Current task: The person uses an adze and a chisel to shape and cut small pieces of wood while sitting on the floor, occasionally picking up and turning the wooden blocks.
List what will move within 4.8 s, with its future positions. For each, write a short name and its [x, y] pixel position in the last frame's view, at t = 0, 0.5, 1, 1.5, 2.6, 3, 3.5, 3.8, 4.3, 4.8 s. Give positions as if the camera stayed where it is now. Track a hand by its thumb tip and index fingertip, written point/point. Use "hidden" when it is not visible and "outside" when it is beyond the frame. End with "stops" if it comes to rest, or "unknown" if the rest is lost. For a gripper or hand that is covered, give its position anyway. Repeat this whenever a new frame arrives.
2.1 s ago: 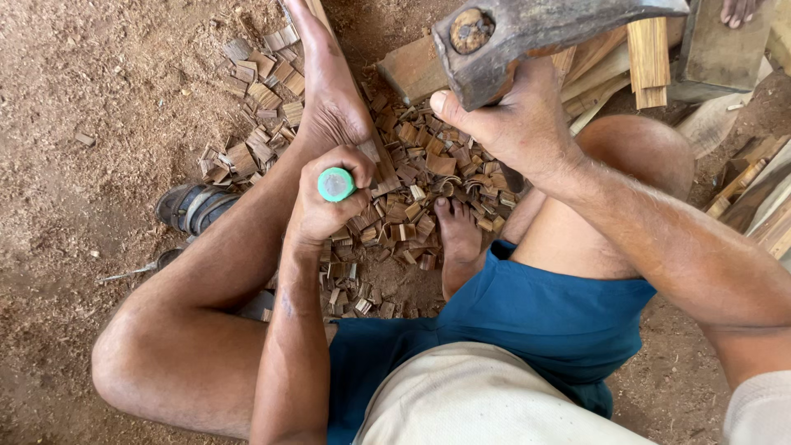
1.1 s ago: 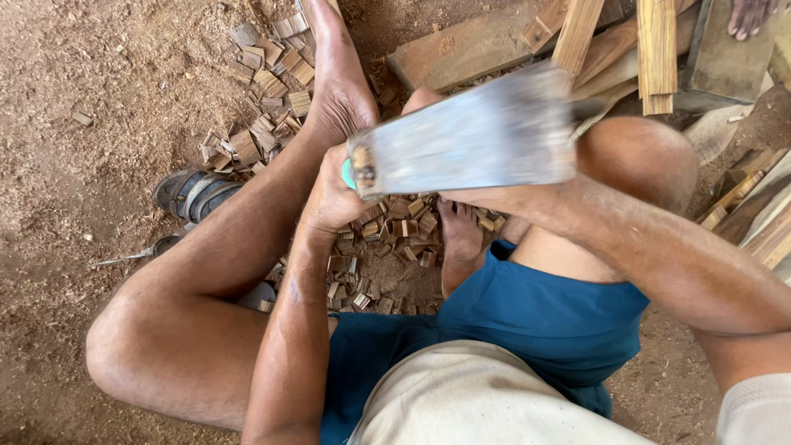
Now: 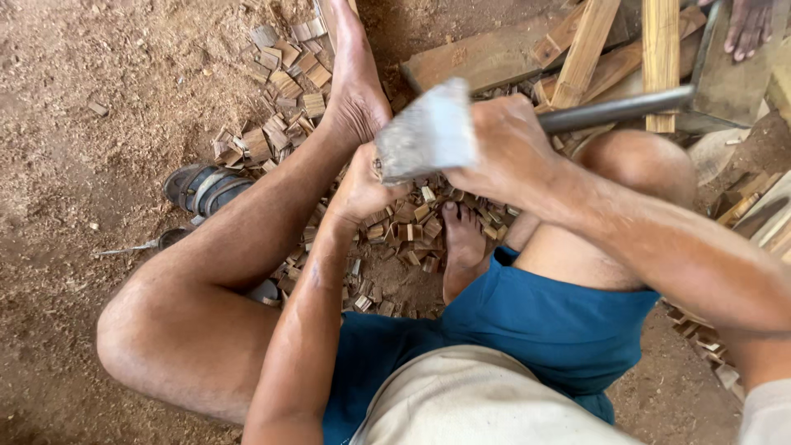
steel adze with dark handle: [433, 136] [460, 161] [465, 135] [593, 28] [550, 40] [527, 44] [483, 154] [439, 135] [451, 142] [487, 165]
green-handled chisel with blue blade: hidden hidden [367, 159] [357, 171] [358, 169] [363, 173] [378, 173] [386, 172] [382, 166] [375, 165]
left hand: [408, 181]/[414, 160] [420, 173]/[416, 138] [406, 175]/[402, 147] [384, 183]/[381, 171] [384, 188]/[380, 173] [387, 188]/[388, 176] [420, 185]/[419, 151] [411, 186]/[422, 159] [412, 182]/[421, 150] [430, 176]/[427, 136]
right hand: [418, 134]/[427, 122] [408, 143]/[424, 124] [422, 167]/[425, 137] [491, 88]/[505, 88] [475, 106]/[484, 85] [462, 128]/[470, 99] [421, 162]/[426, 128] [437, 143]/[444, 118] [429, 144]/[433, 121] [435, 166]/[447, 139]

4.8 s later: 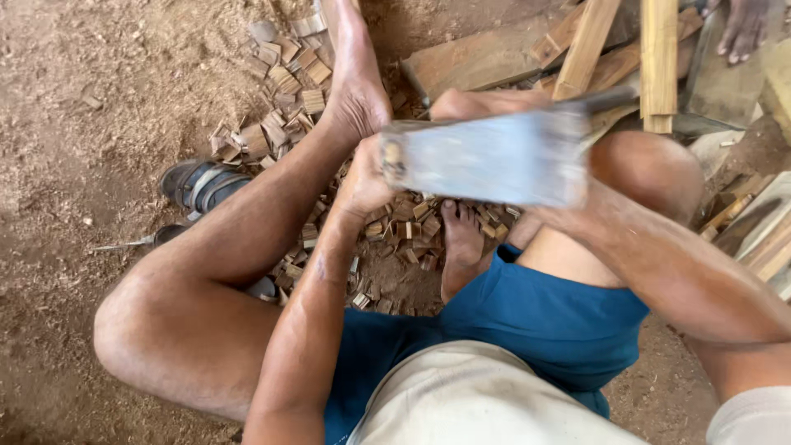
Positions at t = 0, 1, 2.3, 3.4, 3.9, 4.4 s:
steel adze with dark handle: [482, 157] [578, 46] [431, 175] [570, 151] [592, 177] [573, 186]
green-handled chisel with blue blade: [370, 161] [357, 157] hidden [363, 163] [401, 198] [401, 198]
wooden slat with tenon ends: [401, 150] [401, 150] [401, 150] [401, 150] [299, 33] hidden
left hand: [424, 173]/[420, 135] [386, 173]/[383, 154] [424, 166]/[420, 151] [389, 150]/[367, 134] [367, 116]/[345, 85] unknown
right hand: [431, 159]/[443, 132] [470, 105]/[479, 90] [411, 165]/[437, 148] [459, 151]/[480, 137] [508, 152]/[527, 147] [490, 179]/[506, 175]

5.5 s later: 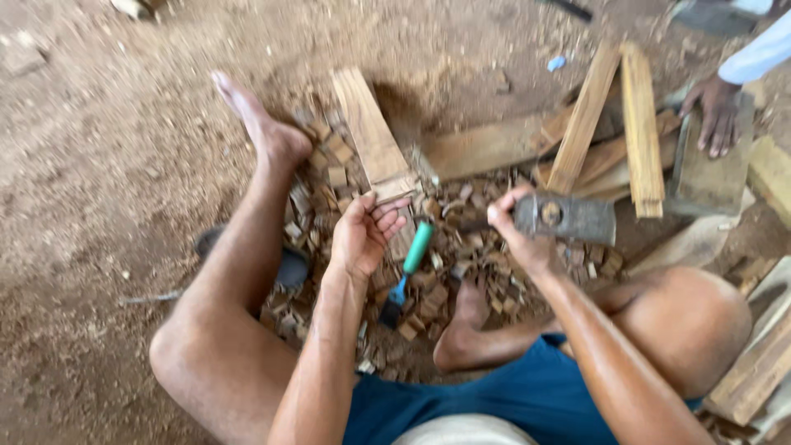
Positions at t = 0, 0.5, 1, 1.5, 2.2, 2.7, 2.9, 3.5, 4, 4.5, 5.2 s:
steel adze with dark handle: [565, 218] [561, 220] [562, 216] [558, 219] [562, 221] [563, 213] [561, 212] [560, 217] [558, 219] [552, 212] [546, 216]
wooden slat with tenon ends: [373, 133] [365, 99] [363, 96] [367, 105] [402, 145] [343, 122] [331, 120] [330, 119] [341, 142] [342, 143] [375, 122]
left hand: [367, 194]/[386, 191] [348, 130]/[373, 130] [344, 124]/[369, 124] [345, 132]/[372, 136] [383, 184]/[407, 192] [325, 136]/[363, 125] [316, 135]/[356, 121] [314, 128]/[350, 112] [343, 159]/[371, 150] [383, 213]/[390, 200] [398, 217]/[371, 182]
right hand: [492, 210]/[503, 206] [490, 212]/[503, 210] [491, 209]/[502, 208] [487, 211]/[498, 208] [494, 212]/[505, 209] [491, 207]/[499, 204] [490, 207]/[498, 203] [489, 211]/[497, 207] [488, 210]/[496, 209] [481, 206]/[493, 201] [476, 207]/[488, 202]

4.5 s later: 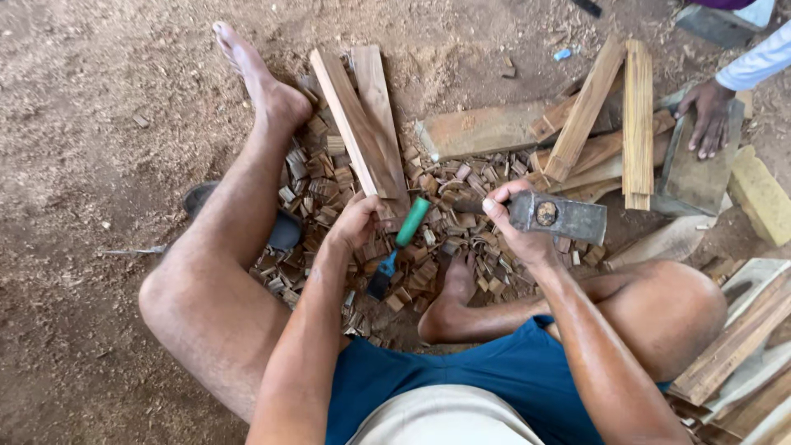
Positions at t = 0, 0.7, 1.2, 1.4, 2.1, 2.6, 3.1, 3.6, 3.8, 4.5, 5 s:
steel adze with dark handle: [559, 216] [553, 220] [548, 218] [554, 218] [569, 210] [559, 219] [561, 197] [630, 118] [590, 126] [487, 166] [440, 178]
green-handled chisel with blue blade: [400, 242] [400, 242] [407, 239] [411, 233] [416, 181] [423, 121] [424, 162] [428, 170] [427, 178] [408, 185] [399, 183]
wooden slat with tenon ends: [352, 126] [394, 102] [418, 64] stops
left hand: [380, 203]/[388, 191] [395, 208]/[370, 170] [408, 256]/[384, 218] [414, 247]/[393, 221] unknown
right hand: [486, 205]/[499, 200] [481, 205]/[494, 201] [479, 206]/[492, 208] [484, 206]/[495, 207] [499, 198]/[508, 201] [488, 203]/[502, 201] [481, 188]/[493, 187] [542, 130]/[563, 118] [508, 150]/[523, 130] [460, 177]/[457, 167] [452, 188]/[452, 177]

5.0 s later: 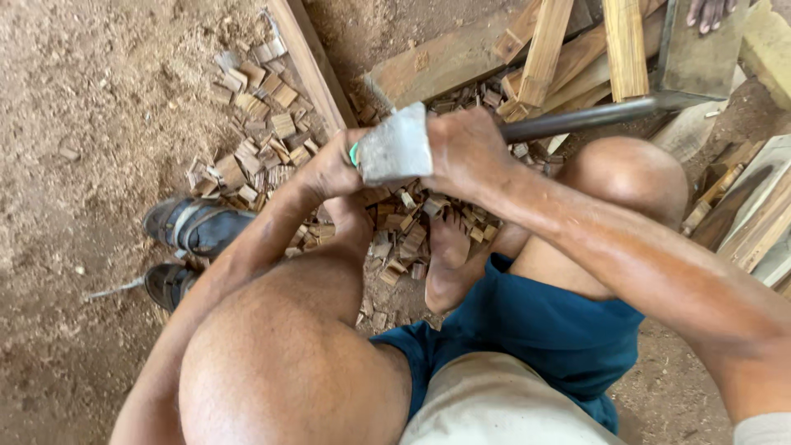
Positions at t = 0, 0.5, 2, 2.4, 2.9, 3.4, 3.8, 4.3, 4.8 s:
steel adze with dark handle: [398, 146] [520, 72] [437, 143] [387, 148] [451, 81] [426, 134] [476, 118] [551, 100] [563, 127]
green-handled chisel with blue blade: [355, 155] [360, 115] [362, 156] [353, 162] [346, 117] [364, 154] [348, 117] [362, 107] [511, 86]
left hand: [388, 183]/[398, 154] [407, 139]/[393, 129] [392, 181]/[403, 156] [385, 187]/[393, 166] [394, 147]/[380, 124] [388, 184]/[398, 157] [384, 130]/[375, 118] [455, 29]/[440, 16] [518, 102]/[510, 51]
right hand: [415, 154]/[412, 141] [416, 114]/[434, 90] [410, 155]/[395, 140] [418, 163]/[411, 148] [421, 137]/[429, 113] [419, 157]/[406, 137] [412, 140]/[421, 124] [457, 141]/[455, 126] [471, 136]/[478, 118]

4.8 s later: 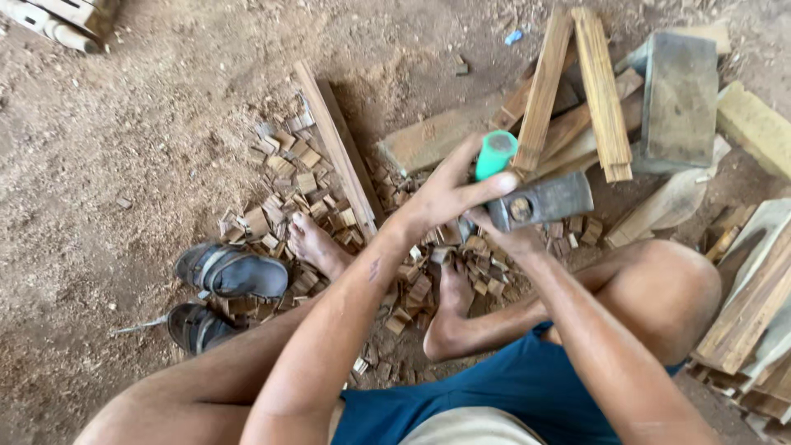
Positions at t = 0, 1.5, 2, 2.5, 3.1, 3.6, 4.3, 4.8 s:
steel adze with dark handle: [539, 201] [579, 213] [568, 211] [576, 198] [569, 197] [572, 194] [572, 182] [566, 188]
green-handled chisel with blue blade: [491, 167] [536, 175] [526, 175] [528, 167] [521, 165] stops
wooden slat with tenon ends: [339, 151] [367, 100] [362, 127] [369, 90] [350, 130] [357, 128] [355, 143] [357, 145]
left hand: [495, 177]/[490, 143] [372, 118]/[359, 75] [380, 117]/[353, 104] [386, 166]/[360, 150] [385, 200]/[348, 172] [400, 191]/[357, 171] [402, 232]/[359, 195] [388, 227]/[382, 187]
right hand: [464, 206]/[470, 193] [508, 188]/[514, 173] [497, 190]/[505, 173] [502, 178]/[507, 162] [494, 177]/[501, 160] [497, 176]/[502, 160] [499, 172]/[502, 157] [498, 178]/[501, 160]

